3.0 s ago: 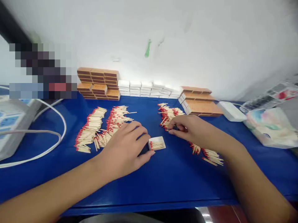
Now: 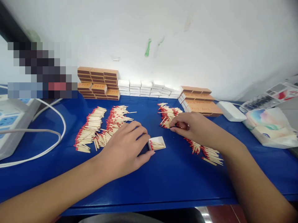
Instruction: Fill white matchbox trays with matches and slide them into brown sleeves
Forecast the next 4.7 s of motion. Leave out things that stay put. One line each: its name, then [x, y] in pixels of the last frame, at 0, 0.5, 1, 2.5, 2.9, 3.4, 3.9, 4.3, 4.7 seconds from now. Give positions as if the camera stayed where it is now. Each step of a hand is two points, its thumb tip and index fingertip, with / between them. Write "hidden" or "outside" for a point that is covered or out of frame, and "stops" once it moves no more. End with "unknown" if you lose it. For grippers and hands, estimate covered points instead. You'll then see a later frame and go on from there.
small bunch of red-tipped matches: hidden hidden hidden [169, 129] [157, 141] hidden hidden hidden hidden
small bunch of red-tipped matches: hidden hidden hidden hidden hidden [167, 124] [168, 129] [170, 130] [170, 131]
right hand: [172, 128]/[173, 131] [169, 130]/[174, 135] [166, 131]/[172, 135] [169, 127]/[171, 131] [160, 139]/[164, 143] [171, 123]/[171, 127] [170, 128]/[173, 132] [172, 130]/[176, 134] [173, 132]/[178, 135]

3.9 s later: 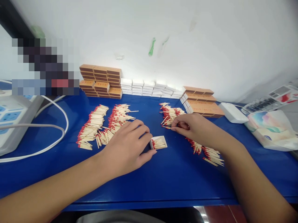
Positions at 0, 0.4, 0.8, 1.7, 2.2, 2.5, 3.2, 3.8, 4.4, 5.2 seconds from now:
small bunch of red-tipped matches: [169, 128] [172, 129] [172, 130] [171, 132] [161, 138] [159, 140] hidden hidden hidden hidden
right hand: [172, 128]/[175, 132] [174, 129]/[178, 133] [175, 132]/[180, 134] [173, 131]/[176, 135] [164, 137]/[168, 140] [162, 138]/[163, 141] [171, 130]/[174, 133] [174, 126]/[177, 129] [173, 127]/[175, 131] [172, 125]/[171, 128]

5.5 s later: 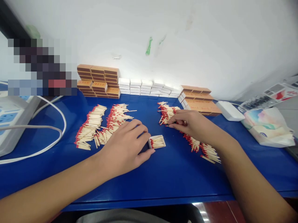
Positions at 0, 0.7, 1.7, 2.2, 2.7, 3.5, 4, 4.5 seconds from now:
small bunch of red-tipped matches: [168, 125] [169, 126] [158, 137] [157, 140] [155, 139] [155, 141] [155, 141] hidden
right hand: [170, 124]/[169, 127] [169, 125]/[171, 128] [163, 136]/[166, 140] [160, 140]/[162, 143] [158, 139]/[155, 143] [157, 140]/[161, 144] [158, 139]/[162, 143] [164, 123]/[163, 124]

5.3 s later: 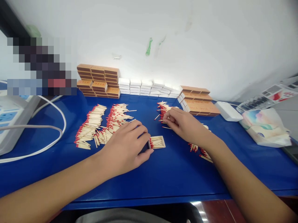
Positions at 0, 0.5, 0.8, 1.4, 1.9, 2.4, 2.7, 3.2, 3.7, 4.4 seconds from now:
small bunch of red-tipped matches: [163, 121] [167, 128] [166, 129] [156, 136] hidden hidden hidden hidden hidden hidden
small bunch of red-tipped matches: hidden hidden hidden hidden hidden [159, 129] [168, 127] stops
right hand: [166, 120]/[167, 123] [168, 128]/[170, 131] [166, 128]/[170, 132] [159, 133]/[160, 136] [158, 120]/[154, 123] [161, 128]/[165, 131] [170, 125]/[174, 129] [174, 121]/[176, 125] [173, 121]/[177, 124] [169, 129]/[173, 132]

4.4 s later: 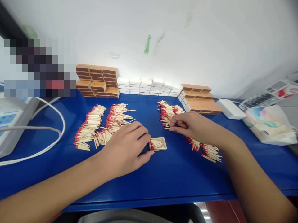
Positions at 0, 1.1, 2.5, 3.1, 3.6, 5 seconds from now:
small bunch of red-tipped matches: [169, 128] [164, 132] [158, 135] [157, 137] hidden hidden
small bunch of red-tipped matches: hidden hidden hidden hidden [167, 123] [163, 129]
right hand: [169, 128]/[174, 131] [165, 132]/[170, 135] [164, 134]/[167, 137] [162, 133]/[164, 137] [168, 124]/[170, 128] [164, 129]/[168, 132]

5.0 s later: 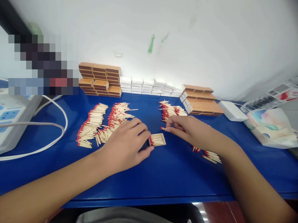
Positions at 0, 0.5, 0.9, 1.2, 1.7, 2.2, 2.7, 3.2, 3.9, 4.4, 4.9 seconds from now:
small bunch of red-tipped matches: [164, 129] [156, 137] hidden hidden hidden hidden hidden hidden hidden hidden hidden
small bunch of red-tipped matches: hidden hidden [169, 121] [167, 124] [170, 127] [169, 127] [168, 127] [167, 127] [166, 126] [158, 136] hidden
right hand: [165, 129]/[170, 132] [158, 135]/[161, 138] [171, 121]/[173, 125] [170, 124]/[172, 127] [174, 126]/[177, 129] [172, 126]/[175, 130] [172, 127]/[174, 132] [172, 127]/[174, 131] [169, 126]/[172, 130] [163, 135]/[163, 138] [164, 130]/[164, 133]

